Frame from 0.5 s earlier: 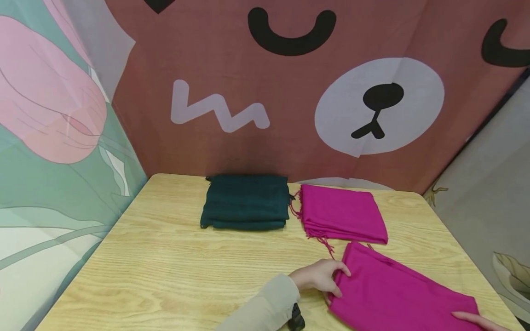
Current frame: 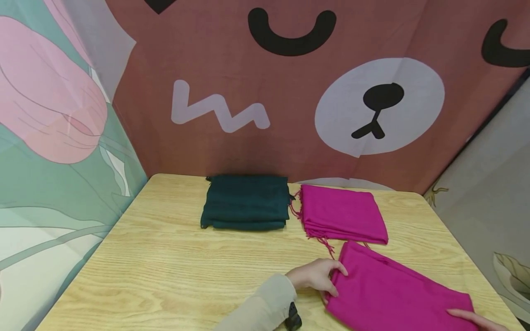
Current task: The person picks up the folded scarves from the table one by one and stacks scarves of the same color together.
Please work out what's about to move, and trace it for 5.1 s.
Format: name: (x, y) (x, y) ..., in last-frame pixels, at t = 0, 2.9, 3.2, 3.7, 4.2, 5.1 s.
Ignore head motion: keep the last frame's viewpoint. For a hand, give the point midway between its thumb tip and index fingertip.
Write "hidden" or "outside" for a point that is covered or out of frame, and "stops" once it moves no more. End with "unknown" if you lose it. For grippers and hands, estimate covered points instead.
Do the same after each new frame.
folded magenta scarf: (393, 292) (374, 289) (371, 287) (369, 285) (365, 285) (357, 284)
left hand: (346, 290) (326, 288) (324, 288) (321, 288) (317, 288) (307, 287)

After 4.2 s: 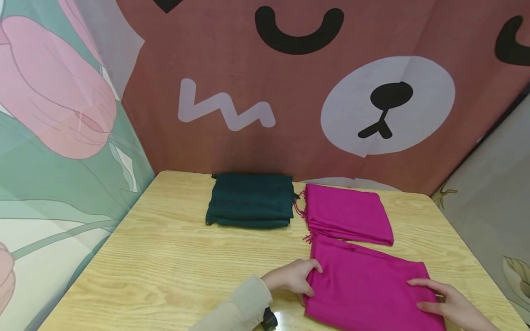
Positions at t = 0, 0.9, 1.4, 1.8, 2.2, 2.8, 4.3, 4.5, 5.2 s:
folded magenta scarf: (369, 286) (361, 284) (356, 283) (352, 283) (348, 283) (343, 283) (324, 283) (321, 283) (309, 282)
left hand: (320, 287) (310, 286) (306, 288) (304, 289) (300, 290) (294, 290) (277, 284) (274, 284) (263, 281)
right hand: (413, 294) (401, 287) (395, 285) (392, 284) (387, 283) (381, 282) (364, 280) (360, 281) (349, 280)

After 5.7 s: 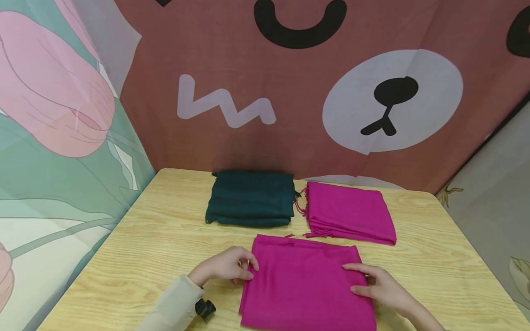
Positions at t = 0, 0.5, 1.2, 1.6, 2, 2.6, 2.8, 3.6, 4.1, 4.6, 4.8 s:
left hand: (257, 276) (264, 261) (289, 225) (298, 209) (306, 200) (317, 192) (318, 193) (318, 197) (323, 199) stops
right hand: (350, 278) (363, 268) (376, 247) (383, 232) (385, 221) (390, 210) (391, 209) (387, 210) (381, 206) stops

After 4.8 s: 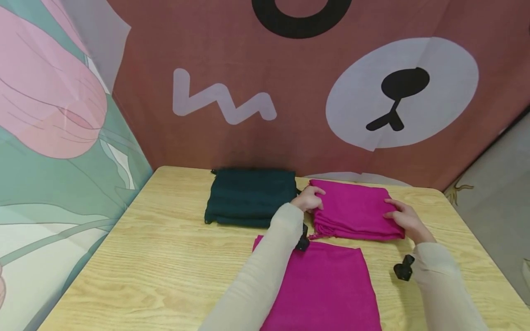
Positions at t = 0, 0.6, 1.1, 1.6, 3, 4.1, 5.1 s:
folded magenta scarf with fringe: (356, 210) (360, 209) (362, 206) (363, 204) (366, 205) (355, 214) (346, 223)
left hand: (327, 201) (329, 197) (330, 192) (330, 187) (329, 185) (314, 192) (302, 204)
right hand: (387, 207) (391, 203) (396, 200) (399, 195) (408, 196) (399, 202) (397, 213)

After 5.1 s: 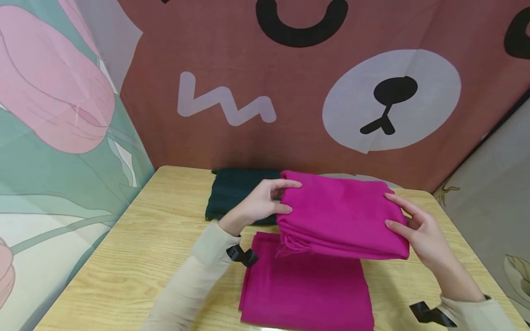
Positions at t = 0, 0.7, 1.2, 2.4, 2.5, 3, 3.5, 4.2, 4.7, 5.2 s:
folded magenta scarf with fringe: (340, 215) (331, 226) (325, 233) (316, 260) (314, 263) (308, 274) stops
left hand: (300, 199) (291, 208) (283, 217) (272, 244) (271, 246) (268, 254) (265, 260) (261, 252) (260, 254) (263, 257)
right hand: (388, 207) (380, 217) (374, 224) (360, 250) (358, 253) (351, 263) stops

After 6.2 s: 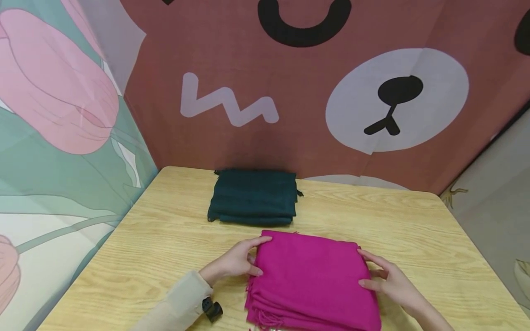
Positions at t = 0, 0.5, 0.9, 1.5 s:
folded magenta scarf with fringe: (314, 279) (317, 278) (322, 276) (327, 274)
left hand: (270, 257) (275, 255) (279, 253) (285, 251)
right hand: (361, 265) (365, 264) (369, 263) (374, 262)

